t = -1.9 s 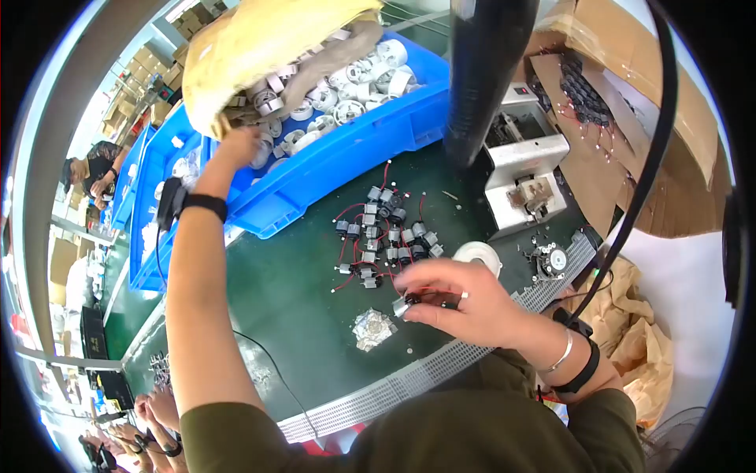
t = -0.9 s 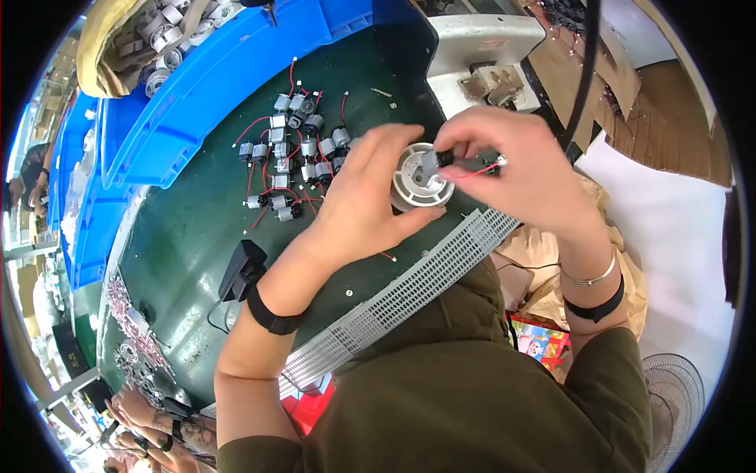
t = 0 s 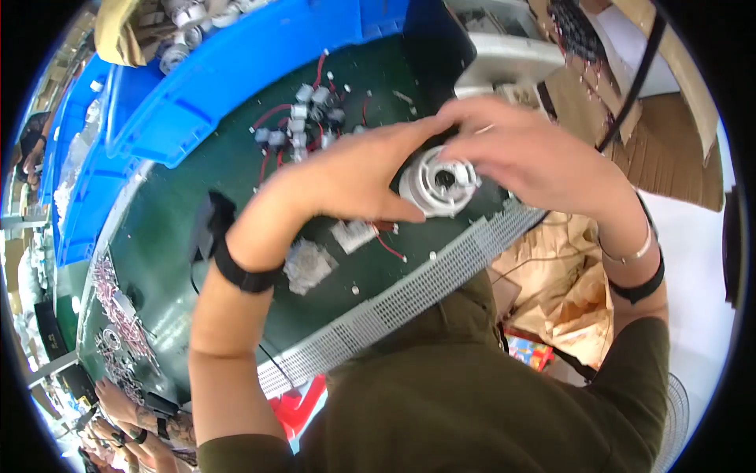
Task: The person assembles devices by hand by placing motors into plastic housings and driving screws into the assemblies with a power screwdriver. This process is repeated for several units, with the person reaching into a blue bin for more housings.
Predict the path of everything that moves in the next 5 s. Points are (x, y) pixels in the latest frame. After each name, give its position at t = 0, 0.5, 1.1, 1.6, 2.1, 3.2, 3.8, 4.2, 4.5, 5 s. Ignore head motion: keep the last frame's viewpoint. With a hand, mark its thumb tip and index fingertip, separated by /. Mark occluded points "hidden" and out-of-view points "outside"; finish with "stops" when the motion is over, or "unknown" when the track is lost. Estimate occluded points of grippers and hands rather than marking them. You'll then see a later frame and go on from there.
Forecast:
black power screwdriver: hidden outside (578, 90) (582, 100) (593, 121) (551, 106) (558, 43) outside stops
white round plastic housing: (439, 183) (447, 184) (441, 186) (439, 188) (442, 182) (451, 183) (211, 187) (123, 277) stops
small motor with red wire: (445, 179) (444, 185) (437, 188) (433, 189) (440, 184) (449, 182) (217, 178) hidden hidden hidden
small motor with red wire: (268, 194) (268, 194) (268, 194) (268, 194) (268, 194) (268, 194) (268, 194) (264, 185) (260, 177) (304, 233)
left hand: (420, 212)/(447, 128) (441, 217)/(448, 185) (432, 223)/(440, 183) (431, 225)/(434, 187) (435, 217)/(440, 185) (448, 220)/(445, 190) (238, 196)/(201, 163) (108, 227)/(86, 229) (199, 32)/(199, 11) (177, 48)/(189, 11)

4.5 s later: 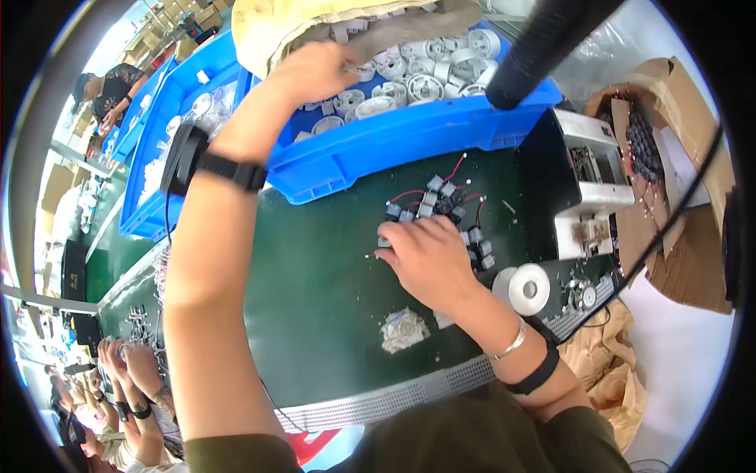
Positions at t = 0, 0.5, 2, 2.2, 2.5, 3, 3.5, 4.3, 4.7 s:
black power screwdriver: (546, 45) (546, 45) (546, 45) (546, 45) (546, 45) (650, 230) (638, 236) (622, 250) (615, 247)
white round plastic housing: hidden (355, 73) (521, 283) (515, 279) (528, 284) (520, 281) (515, 286) (526, 280) (528, 281)
small motor with red wire: (385, 241) (436, 305) (532, 286) (530, 285) (525, 284) (520, 281) (514, 285) (528, 282) (530, 283)
left hand: (350, 80)/(350, 57) (328, 88)/(343, 54) (517, 308)/(541, 253) (514, 309)/(540, 250) (524, 309)/(532, 289) (513, 306)/(521, 288) (510, 310)/(515, 289) (525, 310)/(530, 290) (527, 311)/(529, 291)
right hand: (383, 255)/(391, 242) (433, 326)/(431, 294) (543, 296)/(540, 285) (544, 298)/(535, 287) (565, 30)/(566, 10) (665, 205)/(674, 159) (654, 214)/(667, 173) (667, 232)/(667, 156) (628, 233)/(627, 159)

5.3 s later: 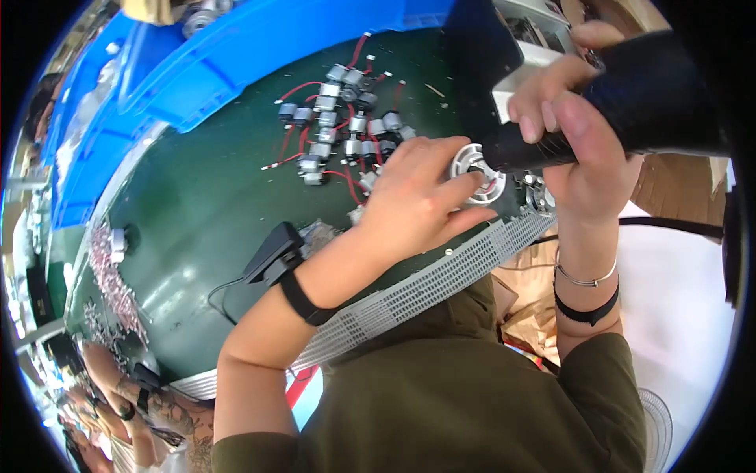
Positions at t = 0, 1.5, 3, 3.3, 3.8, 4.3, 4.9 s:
black power screwdriver: (602, 112) (555, 2) (555, 2) (555, 2) outside outside (614, 119)
white round plastic housing: (477, 174) hidden (123, 237) stops
white round plastic housing: hidden outside (483, 179) (484, 184) (478, 175) (487, 178) (478, 176)
small motor with red wire: hidden (341, 142) (495, 175) (510, 167) (487, 173) (484, 177) (475, 175)
left hand: (478, 213)/(475, 181) outside (468, 208)/(478, 139) (469, 227)/(481, 145) (473, 207)/(470, 147) (471, 212)/(487, 180) (451, 209)/(462, 174)
right hand: (556, 106)/(551, 22) (351, 188)/(338, 142) (496, 184)/(492, 158) (510, 179)/(511, 153) (478, 186)/(484, 161) unknown

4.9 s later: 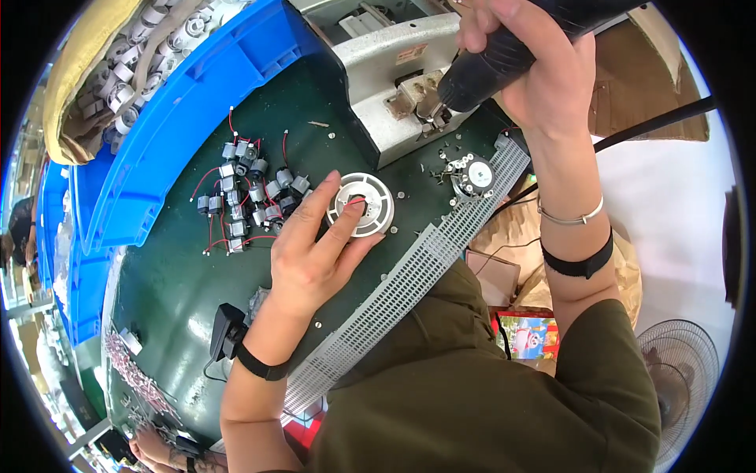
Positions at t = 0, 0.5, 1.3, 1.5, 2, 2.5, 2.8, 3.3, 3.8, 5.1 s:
black power screwdriver: (502, 57) (511, 67) (474, 90) (474, 94) (498, 76) outside stops
white round plastic housing: (361, 205) (360, 206) (365, 202) (364, 203) (366, 202) (140, 306) (131, 326) stops
white round plastic housing: hidden hidden hidden hidden hidden hidden hidden (174, 99) (149, 123) (368, 201)
small motor with red wire: (357, 206) (357, 206) (360, 202) (360, 203) (364, 202) (140, 308) (129, 326) stops
small motor with red wire: (236, 245) (236, 245) (236, 245) (236, 245) (236, 245) (236, 245) (237, 250) (238, 260) (314, 248) (373, 194)
left hand: (369, 236)/(357, 203) (370, 237)/(355, 207) (378, 230)/(365, 202) (380, 230)/(365, 203) (384, 234)/(369, 204) (157, 304)/(130, 295) (94, 295)/(86, 292) (166, 101)/(168, 103) (169, 153)/(150, 89) (388, 229)/(352, 170)
right hand: outside (485, 15)/outside (354, 64)/outside (359, 79)/outside (364, 137)/(338, 50) (350, 21)/outside (255, 256)/(242, 242) (240, 277)/(223, 257) (321, 269)/(299, 225) (381, 207)/(379, 178)

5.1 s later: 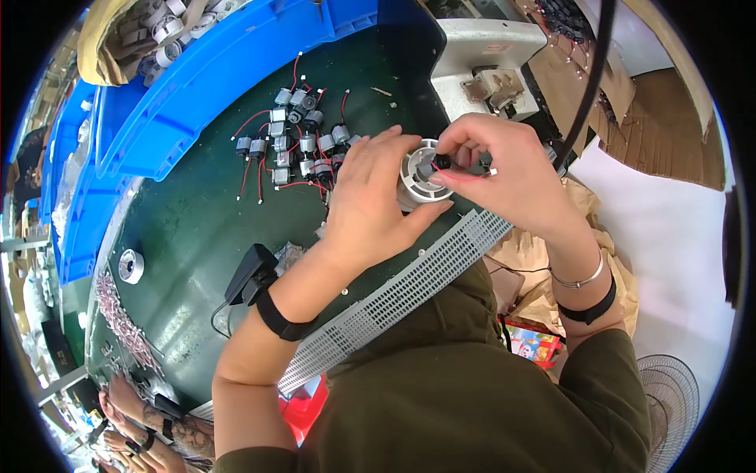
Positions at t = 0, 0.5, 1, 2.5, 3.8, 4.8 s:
black power screwdriver: outside outside hidden (581, 79) (542, 129) outside
white round plastic housing: (425, 174) (423, 177) (435, 176) (424, 178) (427, 176) (147, 236)
small motor with red wire: (431, 168) (427, 173) (430, 177) (419, 178) (424, 175) (147, 237)
left hand: (436, 205)/(418, 139) (417, 230)/(415, 192) (419, 209)/(417, 178) (415, 211)/(422, 177) (429, 211)/(424, 184) (158, 242)/(136, 225)
right hand: (441, 180)/(445, 152) (478, 85)/(466, 28) unknown

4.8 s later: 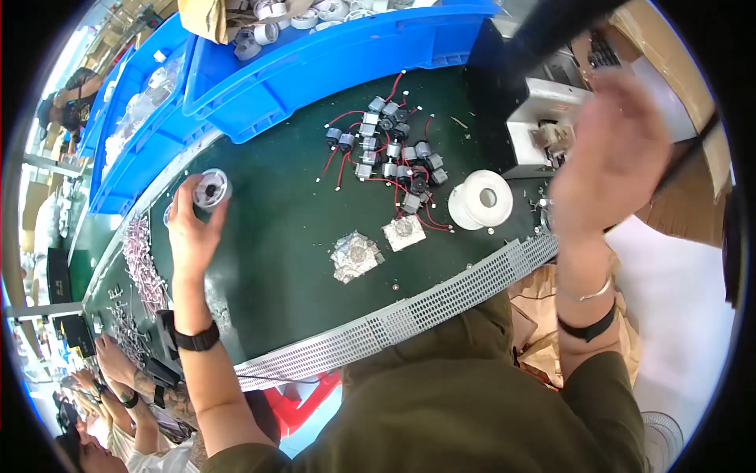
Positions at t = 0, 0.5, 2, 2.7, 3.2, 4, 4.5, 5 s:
black power screwdriver: (549, 30) (549, 30) (549, 30) (549, 30) (561, 25) (622, 134) (626, 143) (620, 143)
white round plastic housing: (210, 189) hidden (197, 214) stops
small motor with red wire: (210, 190) hidden (197, 214) stops
small motor with red wire: hidden hidden (499, 195) (496, 193) (490, 198) (481, 202) (482, 201) hidden
left hand: (216, 201)/(199, 177) (284, 37)/(282, 17) (478, 222)/(489, 154) (465, 225)/(502, 148) (482, 225)/(495, 196) (470, 229)/(485, 199) (472, 228)/(484, 200) unknown
right hand: (592, 95)/(610, 79) (384, 126)/(377, 121) (512, 204)/(507, 183) (532, 195)/(517, 179) unknown

